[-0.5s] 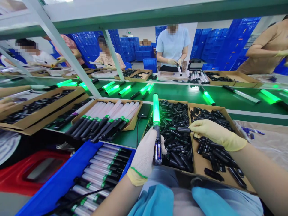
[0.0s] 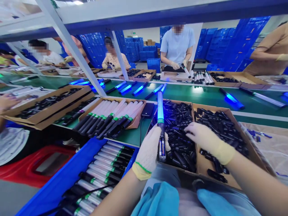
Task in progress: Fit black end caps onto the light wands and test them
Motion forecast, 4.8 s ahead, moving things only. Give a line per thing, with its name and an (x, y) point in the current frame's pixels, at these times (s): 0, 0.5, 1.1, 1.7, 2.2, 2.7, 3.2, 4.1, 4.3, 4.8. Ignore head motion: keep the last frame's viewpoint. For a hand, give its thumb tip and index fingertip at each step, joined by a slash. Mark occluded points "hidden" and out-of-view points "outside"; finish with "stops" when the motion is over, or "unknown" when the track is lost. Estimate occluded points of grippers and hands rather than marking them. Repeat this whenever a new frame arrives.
light wand with black handle: (161, 125) (158, 130) (171, 131) (174, 132) (200, 90) outside stops
black end cap: (188, 131) (183, 137) (178, 156) (176, 160) hidden hidden hidden hidden hidden hidden
light wand with black handle: hidden hidden hidden hidden hidden (123, 119) (132, 111) (205, 136) (203, 138) (190, 132)
blue battery: hidden hidden hidden hidden hidden hidden hidden (232, 165) (214, 162) (201, 156)
left hand: (161, 127)/(163, 130) (166, 132)/(170, 134) (176, 141)/(174, 134) (183, 136)/(183, 138) (153, 124)/(156, 121) (127, 126)/(127, 123) (135, 113)/(134, 113) (203, 133)/(211, 140) (206, 136)/(210, 144) (190, 131)/(193, 134)
right hand: (190, 132)/(187, 132) (185, 138)/(180, 126) (181, 156)/(177, 146) (184, 168)/(176, 155) (201, 108)/(196, 108) unknown

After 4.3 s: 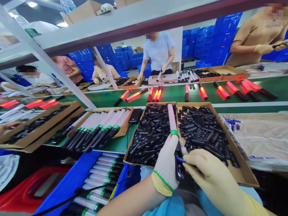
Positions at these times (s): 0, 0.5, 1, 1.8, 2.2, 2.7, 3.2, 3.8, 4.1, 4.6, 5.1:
light wand with black handle: (175, 138) (164, 134) (182, 142) (185, 140) (177, 130) (184, 140) (181, 142) (170, 141) (160, 134) (167, 139) (178, 139)
blue battery: (181, 160) (170, 156) (179, 166) hidden hidden hidden hidden hidden hidden hidden hidden
blue battery: hidden hidden hidden (194, 165) (173, 148) (175, 157) (174, 163) hidden hidden hidden hidden
blue battery: hidden hidden hidden hidden hidden hidden (204, 138) (164, 161) (158, 157) (166, 165) (177, 167)
black end cap: hidden hidden hidden hidden hidden hidden hidden hidden (195, 140) (188, 137) (190, 149)
left hand: (177, 136)/(182, 142) (164, 133)/(169, 135) (180, 139)/(187, 145) (190, 139)/(191, 144) (176, 129)/(180, 134) (181, 136)/(188, 142) (179, 139)/(186, 145) (166, 144)/(168, 143) (158, 134)/(164, 137) (165, 138)/(172, 144) (176, 140)/(185, 148)
right hand: (187, 162)/(183, 163) (174, 176)/(170, 170) (234, 123)/(239, 125) (200, 169)/(197, 174) (220, 143)/(207, 135) (224, 125)/(229, 128) (211, 139)/(203, 135) (181, 172)/(161, 167) (195, 142)/(193, 144) (187, 140)/(184, 137) (187, 150)/(185, 137)

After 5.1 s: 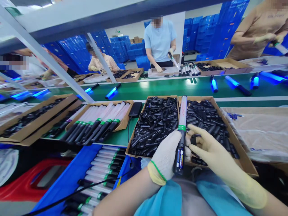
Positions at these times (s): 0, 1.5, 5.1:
light wand with black handle: (182, 132) (178, 125) (173, 88)
black end cap: (194, 141) (186, 159) hidden
left hand: (181, 132)/(189, 140) (177, 129)/(185, 130) unknown
right hand: (191, 143)/(188, 130) (190, 155)/(184, 149) unknown

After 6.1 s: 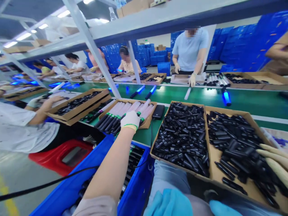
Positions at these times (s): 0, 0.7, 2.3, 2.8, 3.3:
light wand with black handle: (138, 114) (241, 145) (228, 138) stops
blue battery: hidden hidden (232, 167) (240, 164) (232, 163)
left hand: (141, 116)/(136, 114) (241, 164)/(242, 155) (227, 141)/(236, 147) unknown

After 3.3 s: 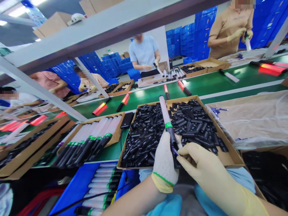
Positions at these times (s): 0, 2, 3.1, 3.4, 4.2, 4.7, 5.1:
light wand with black handle: (169, 130) (166, 128) (171, 128) (173, 126) (190, 132) (183, 132) (184, 133)
blue battery: (176, 152) (173, 150) (175, 159) (177, 155) hidden hidden hidden
blue battery: hidden hidden hidden hidden (186, 149) (179, 153) (179, 149)
left hand: (170, 132)/(175, 135) (165, 134)/(174, 138) (170, 136)/(177, 139) (174, 133)/(178, 133) (186, 131)/(187, 126) (180, 135)/(177, 127) unknown
right hand: (182, 156)/(179, 158) (176, 154)/(174, 159) unknown

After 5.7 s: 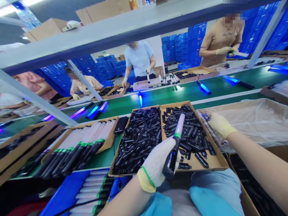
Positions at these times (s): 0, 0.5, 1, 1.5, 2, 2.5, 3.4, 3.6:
light wand with black handle: (176, 140) (169, 142) (152, 140) (151, 139) (155, 139) (155, 137) (149, 129) (153, 128)
blue battery: (171, 161) (166, 164) hidden hidden hidden hidden hidden hidden
blue battery: hidden (176, 161) (153, 166) (153, 161) (157, 164) hidden hidden hidden
black end cap: hidden hidden hidden (174, 155) (166, 159) (160, 163) (158, 157) (164, 155)
left hand: (175, 140)/(177, 143) (170, 142)/(170, 140) (150, 143)/(155, 135) (148, 142)/(153, 139) (154, 143)/(158, 140) (154, 144)/(156, 141) (157, 137)/(159, 137) (159, 136)/(159, 130)
right hand: (204, 120)/(205, 120) (177, 160)/(177, 151) (159, 173)/(151, 162) (178, 157)/(176, 157) (167, 152)/(166, 147) (161, 159)/(163, 156) (162, 157)/(165, 140) (161, 156)/(165, 135)

